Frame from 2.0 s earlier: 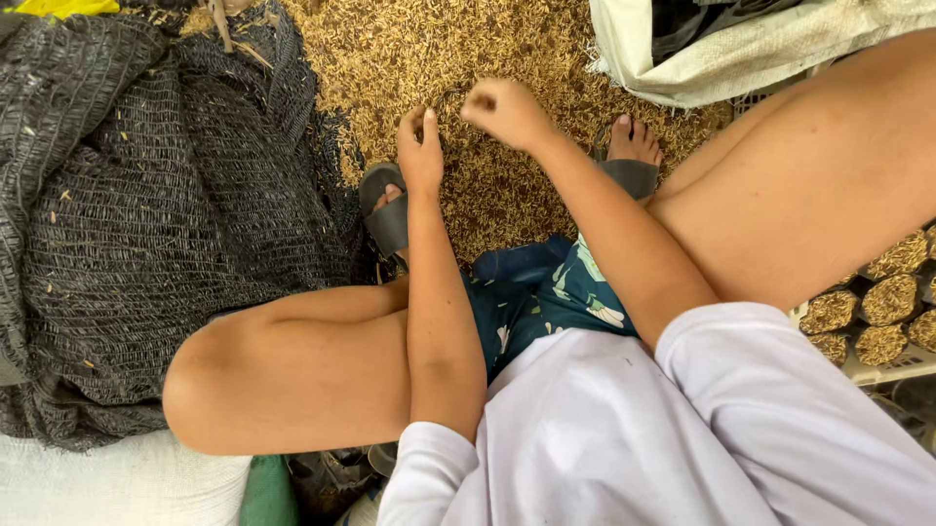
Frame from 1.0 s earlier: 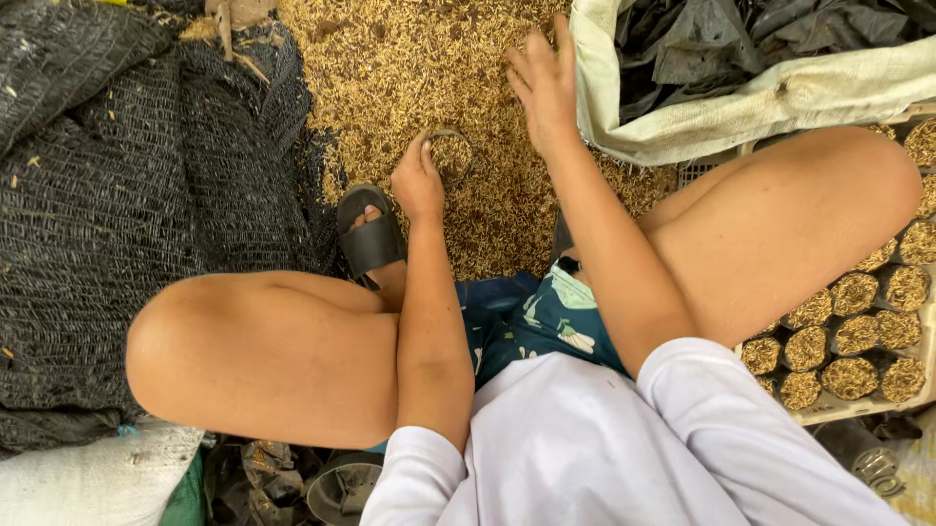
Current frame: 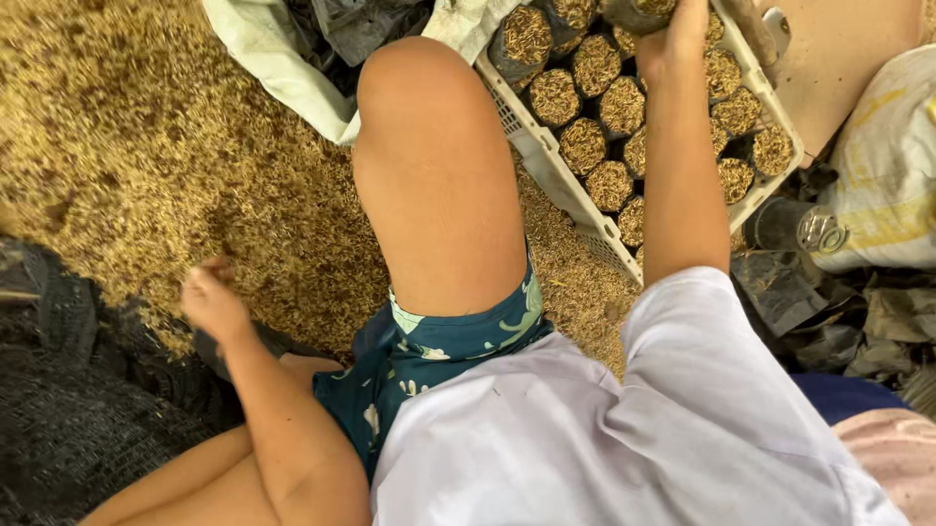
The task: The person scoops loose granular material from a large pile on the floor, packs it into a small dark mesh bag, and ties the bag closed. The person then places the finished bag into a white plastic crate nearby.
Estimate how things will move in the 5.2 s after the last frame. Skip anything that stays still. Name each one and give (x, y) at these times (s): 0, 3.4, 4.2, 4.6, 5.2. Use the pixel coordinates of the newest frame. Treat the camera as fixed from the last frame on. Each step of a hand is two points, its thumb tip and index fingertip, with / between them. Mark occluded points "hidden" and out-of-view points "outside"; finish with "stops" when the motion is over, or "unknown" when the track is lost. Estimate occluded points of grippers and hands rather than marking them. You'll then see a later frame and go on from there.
small dark grey planting bag: hidden hidden hidden (416, 36) (304, 106)
left hand: (195, 265)/(220, 261) (286, 224)/(259, 211) (423, 164)/(416, 135) (426, 179)/(419, 162) (309, 146)/(297, 134)
right hand: outside outside (446, 44)/(435, 37) (428, 28)/(426, 22) (310, 102)/(292, 74)

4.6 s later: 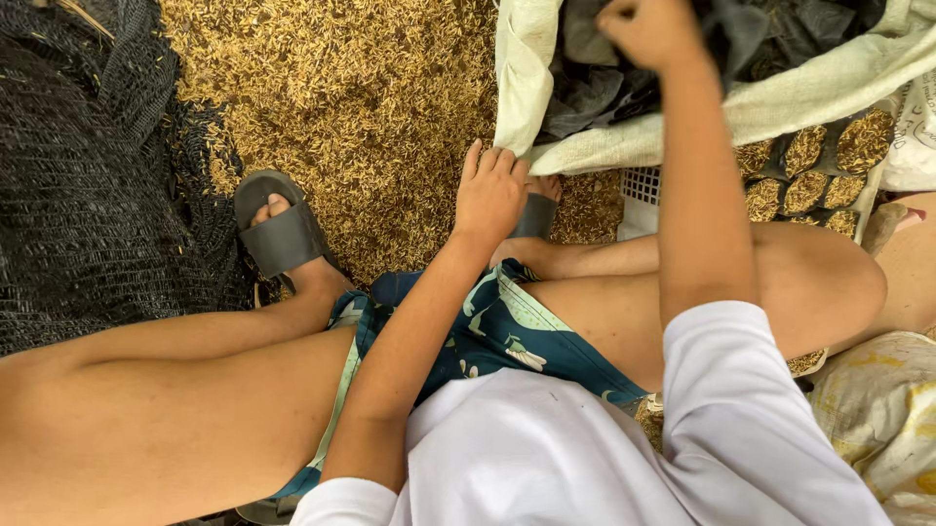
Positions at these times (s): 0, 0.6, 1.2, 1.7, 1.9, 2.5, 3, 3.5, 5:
small dark grey planting bag: (588, 29) (475, 30) (372, 47) (336, 74) (349, 75) (366, 95) (373, 112) (368, 128) (366, 125)
left hand: (517, 181)/(521, 160) (444, 79)/(431, 52) (331, 82)/(315, 72) (298, 103)/(307, 94) (334, 111)/(346, 111) (317, 100)/(329, 93) (318, 103)/(310, 91) (336, 144)/(341, 126) (342, 149)/(330, 106)
right hand: (606, 31)/(606, 24) (480, 37)/outside (381, 66)/(393, 61) (355, 99)/(350, 48) (354, 112)/(342, 56) (362, 83)/(347, 90) (374, 143)/(377, 118) (387, 101)/(367, 8) (412, 162)/(447, 128)

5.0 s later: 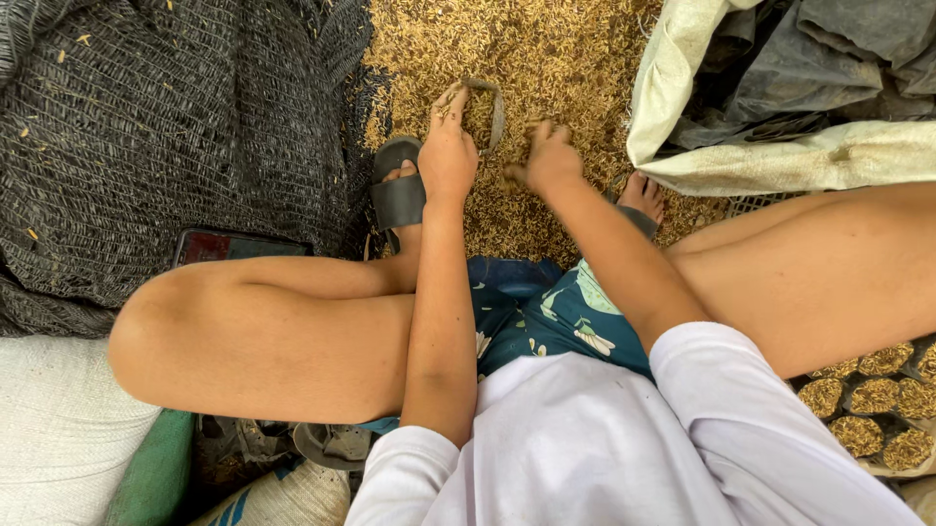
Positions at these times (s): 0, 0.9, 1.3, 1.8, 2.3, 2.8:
small dark grey planting bag: (477, 115) (416, 83) (413, 91) (487, 107) (488, 100) (505, 104)
left hand: (457, 130)/(460, 88) (411, 116)/(391, 61) (405, 119)/(385, 62) (471, 130)/(464, 72) (484, 122)/(467, 66) (126, 357)/(112, 359)
right hand: (511, 160)/(550, 137) (483, 142)/(475, 130) (508, 89)/(490, 58) (500, 172)/(493, 151) (505, 66)/(506, 55) (563, 12)/outside

